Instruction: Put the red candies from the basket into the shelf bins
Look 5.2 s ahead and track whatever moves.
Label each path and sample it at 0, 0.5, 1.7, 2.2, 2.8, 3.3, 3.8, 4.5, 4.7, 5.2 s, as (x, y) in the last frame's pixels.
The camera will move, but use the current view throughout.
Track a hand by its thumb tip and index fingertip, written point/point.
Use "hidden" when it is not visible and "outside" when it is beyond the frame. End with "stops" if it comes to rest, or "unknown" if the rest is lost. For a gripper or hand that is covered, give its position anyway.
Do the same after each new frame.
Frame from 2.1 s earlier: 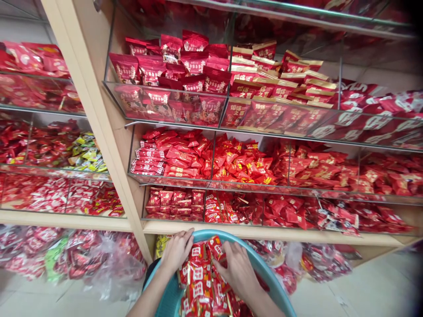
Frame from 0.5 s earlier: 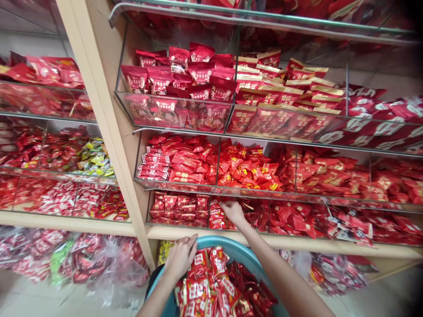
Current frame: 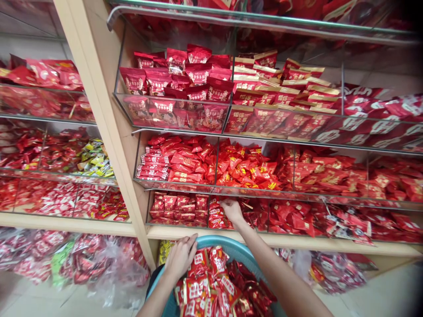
red candy packet with white label: hidden hidden hidden hidden (219, 216) (216, 208) (208, 249) (203, 251) (203, 251) (206, 254)
right hand: (221, 201)/(220, 205) (237, 207)/(236, 211) (206, 267)/(208, 274) (214, 246)/(210, 245) (224, 210)/(225, 219) (223, 206)/(223, 211) (217, 240)/(219, 247) (212, 238)/(209, 242) (212, 240)/(208, 243) (224, 218)/(230, 231)

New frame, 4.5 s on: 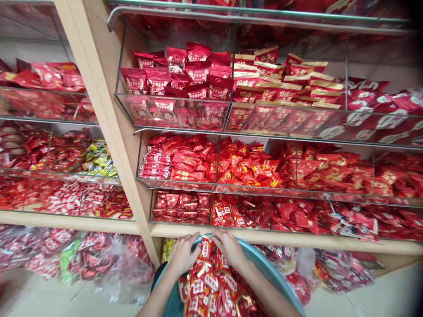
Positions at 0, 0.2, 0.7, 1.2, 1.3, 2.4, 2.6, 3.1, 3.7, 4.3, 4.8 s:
red candy packet with white label: hidden hidden (224, 212) (225, 212) (225, 213) (216, 261) (219, 261) stops
red candy packet with white label: hidden hidden hidden hidden hidden hidden hidden hidden hidden (241, 221) (236, 246)
right hand: (214, 236)/(211, 240) (214, 237)/(211, 241) (226, 216)/(232, 229) (227, 216)/(227, 227) (229, 217)/(228, 226) (218, 245)/(223, 255) (218, 245)/(220, 251) (233, 217)/(237, 220) (243, 215)/(235, 211) (243, 217)/(241, 218) (240, 232)/(243, 236)

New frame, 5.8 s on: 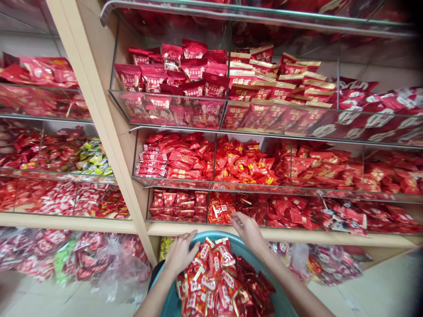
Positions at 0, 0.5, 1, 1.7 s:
left hand: (198, 242)/(198, 231) (198, 242)/(197, 231) (198, 242)/(198, 230) (191, 232)/(196, 232)
right hand: (232, 220)/(229, 217) (226, 214)/(219, 204) (229, 219)/(224, 209) (213, 259)/(204, 248)

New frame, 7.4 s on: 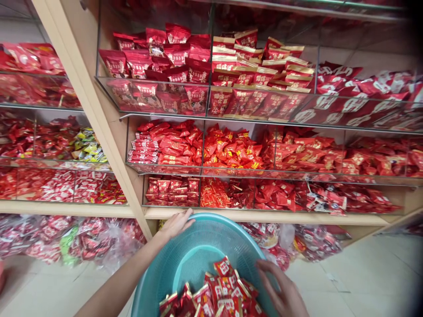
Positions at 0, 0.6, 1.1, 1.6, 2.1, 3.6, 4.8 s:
teal plastic basket: (208, 276) (207, 276) (207, 276) (207, 276) (206, 273) (209, 250) (206, 247)
red candy packet with white label: (223, 268) (222, 268) (226, 250) (247, 285) hidden hidden hidden
right hand: (251, 269)/(246, 258) (219, 269)/(215, 266) (223, 244)/(225, 246) (249, 272)/(245, 270) (256, 275)/(251, 278) (279, 237)/(280, 224) (276, 163)/(274, 162)

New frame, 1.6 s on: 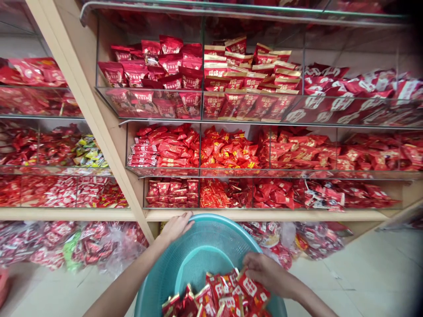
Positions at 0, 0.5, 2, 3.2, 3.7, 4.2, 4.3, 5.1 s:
teal plastic basket: (209, 276) (208, 274) (210, 251) (208, 248) (208, 256) (210, 254) (210, 252) (210, 248)
small red and yellow candy: hidden hidden hidden (260, 158) (224, 249) (229, 256) stops
left hand: (194, 222)/(192, 219) (194, 222)/(192, 219) (188, 221)/(186, 223) stops
right hand: (250, 271)/(246, 269) (257, 274)/(252, 277) (278, 235)/(278, 223) (270, 163)/(269, 162) (230, 240)/(229, 248) unknown

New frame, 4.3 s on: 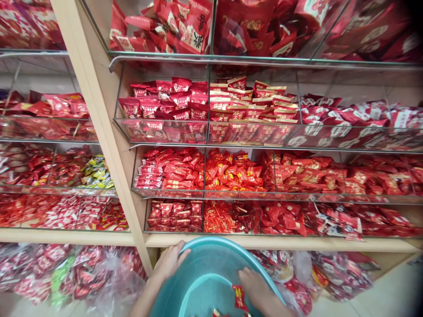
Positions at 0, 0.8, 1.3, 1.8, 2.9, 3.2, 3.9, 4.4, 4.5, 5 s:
small red and yellow candy: hidden (257, 181) (273, 181) (236, 253) (230, 301) stops
small red and yellow candy: hidden hidden hidden hidden hidden hidden (244, 177) (242, 227) (241, 242) (245, 296)
right hand: (246, 281)/(239, 280) (258, 179)/(259, 186) (274, 179)/(272, 181) (243, 244)/(241, 251) (250, 190)/(257, 196) (249, 185)/(258, 190) (246, 173)/(246, 177) (245, 213)/(243, 218) (243, 229)/(242, 236) (249, 280)/(245, 285)

